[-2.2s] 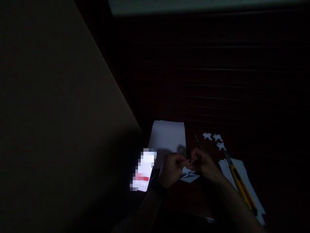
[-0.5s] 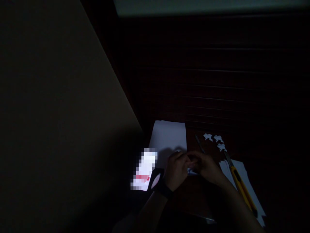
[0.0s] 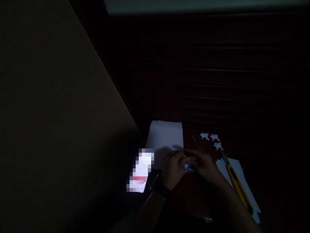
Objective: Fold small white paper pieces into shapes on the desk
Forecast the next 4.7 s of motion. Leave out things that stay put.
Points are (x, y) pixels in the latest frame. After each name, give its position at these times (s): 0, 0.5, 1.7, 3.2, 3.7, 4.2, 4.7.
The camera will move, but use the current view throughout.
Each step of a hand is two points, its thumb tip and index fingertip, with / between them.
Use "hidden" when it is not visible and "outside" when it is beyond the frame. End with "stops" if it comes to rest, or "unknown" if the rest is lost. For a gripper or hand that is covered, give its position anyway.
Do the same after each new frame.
small folded white paper: (188, 168) (189, 154) (185, 165) (188, 158) (188, 160) (189, 160) (188, 165)
left hand: (187, 158)/(188, 161) (183, 149)/(182, 148) (183, 156)/(184, 153) (185, 154)/(187, 156) (184, 154)/(186, 155) (185, 155)/(187, 155) (185, 159)/(189, 161)
right hand: (190, 161)/(185, 151) (189, 158)/(191, 141) (187, 169)/(183, 163) (188, 158)/(187, 158) (188, 159)/(187, 155) (189, 158)/(187, 154) (189, 169)/(187, 148)

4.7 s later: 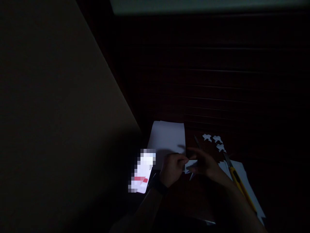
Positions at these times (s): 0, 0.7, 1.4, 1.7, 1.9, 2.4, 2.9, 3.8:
small folded white paper: (191, 166) (192, 170) (192, 170) (194, 168) (194, 168) (193, 171) (192, 174) (193, 165)
left hand: (187, 160)/(191, 162) (189, 164)/(194, 166) (188, 163)/(192, 165) (188, 159)/(191, 164) (193, 163)/(193, 164) (192, 163)/(190, 166) (193, 165)/(191, 169) (190, 160)/(189, 157)
right hand: (191, 170)/(190, 148) (187, 172)/(184, 159) (187, 170)/(186, 159) (189, 166)/(189, 157) (189, 166)/(189, 157) (187, 171)/(187, 160) (187, 171)/(186, 158) (193, 156)/(193, 158)

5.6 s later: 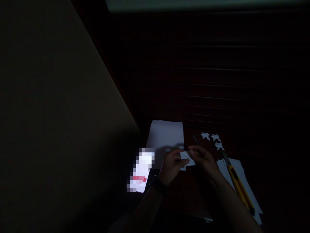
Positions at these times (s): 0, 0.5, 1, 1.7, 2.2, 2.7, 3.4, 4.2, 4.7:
small folded white paper: (187, 158) (186, 158) (185, 153) (186, 165) (186, 171) (187, 168) (188, 162) stops
left hand: (190, 160)/(186, 152) (188, 159)/(183, 145) (187, 154)/(182, 145) (185, 155)/(187, 152) (188, 161)/(191, 160) (187, 158)/(190, 157) (186, 154)/(188, 155) (188, 159)/(187, 153) (187, 158)/(187, 153)
right hand: (192, 153)/(190, 149) (192, 153)/(190, 146) (191, 153)/(192, 145) (191, 164)/(188, 159) (191, 173)/(187, 170) (189, 161)/(188, 161) (191, 157)/(190, 155) stops

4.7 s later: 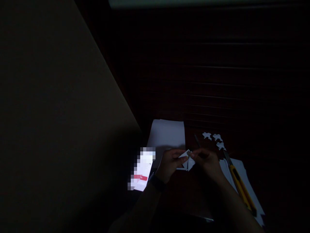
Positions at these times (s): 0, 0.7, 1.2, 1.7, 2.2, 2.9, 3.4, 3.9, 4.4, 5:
small folded white paper: (187, 160) (187, 159) (187, 160) (187, 163) (189, 167) (186, 165) (189, 158) (193, 155) (199, 161) (202, 163)
left hand: (188, 157)/(188, 152) (189, 157)/(187, 150) (189, 158)/(189, 150) (192, 161)/(189, 153) (193, 167)/(190, 154) (191, 162)/(188, 150) (191, 154)/(191, 154) (194, 152)/(192, 150) (199, 156)/(197, 161) (202, 156)/(201, 160)
right hand: (192, 154)/(192, 154) (191, 153)/(192, 152) (191, 153)/(193, 152) (190, 156)/(193, 154) (189, 160)/(193, 156) (188, 158)/(189, 151) (186, 164)/(186, 155) (193, 159)/(192, 152) (200, 163)/(204, 166) (201, 162)/(204, 165)

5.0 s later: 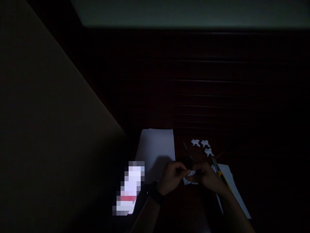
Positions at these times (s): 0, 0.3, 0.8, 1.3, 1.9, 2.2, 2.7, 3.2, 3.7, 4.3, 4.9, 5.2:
small folded white paper: (189, 177) (189, 176) (181, 162) (184, 164) (187, 165) (188, 169) (189, 169) (187, 167) (188, 169) (188, 170) (188, 167) (185, 164)
left hand: (189, 170)/(189, 173) (187, 165)/(187, 171) (178, 157)/(178, 161) (179, 158)/(181, 161) (181, 160)/(183, 164) (183, 162)/(184, 165) (185, 162)/(187, 164) (182, 161)/(184, 162) (181, 160)/(182, 161) (184, 162)/(186, 163) (183, 161)/(186, 163) (181, 159)/(182, 160)
right hand: (189, 176)/(192, 179) (190, 168)/(193, 178) (192, 160)/(190, 152) (187, 172)/(183, 161) (187, 170)/(184, 167) (188, 173)/(186, 169) (188, 176)/(186, 171) (186, 179)/(185, 179) (188, 177)/(186, 165) (187, 175)/(184, 169) (187, 171)/(185, 169) (186, 170)/(185, 170)

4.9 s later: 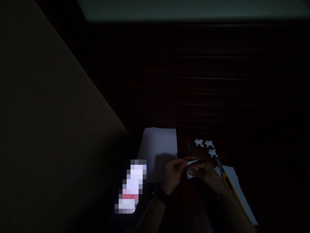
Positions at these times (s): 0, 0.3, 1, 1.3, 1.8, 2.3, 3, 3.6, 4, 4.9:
right hand: (191, 173)/(188, 170) (189, 171)/(189, 171) (194, 177)/(191, 167) (191, 173)/(189, 168) (192, 179)/(188, 168) (191, 175)/(189, 170) (189, 167)/(189, 167) (190, 164)/(190, 163) (190, 164)/(191, 162) (191, 167)/(190, 159)

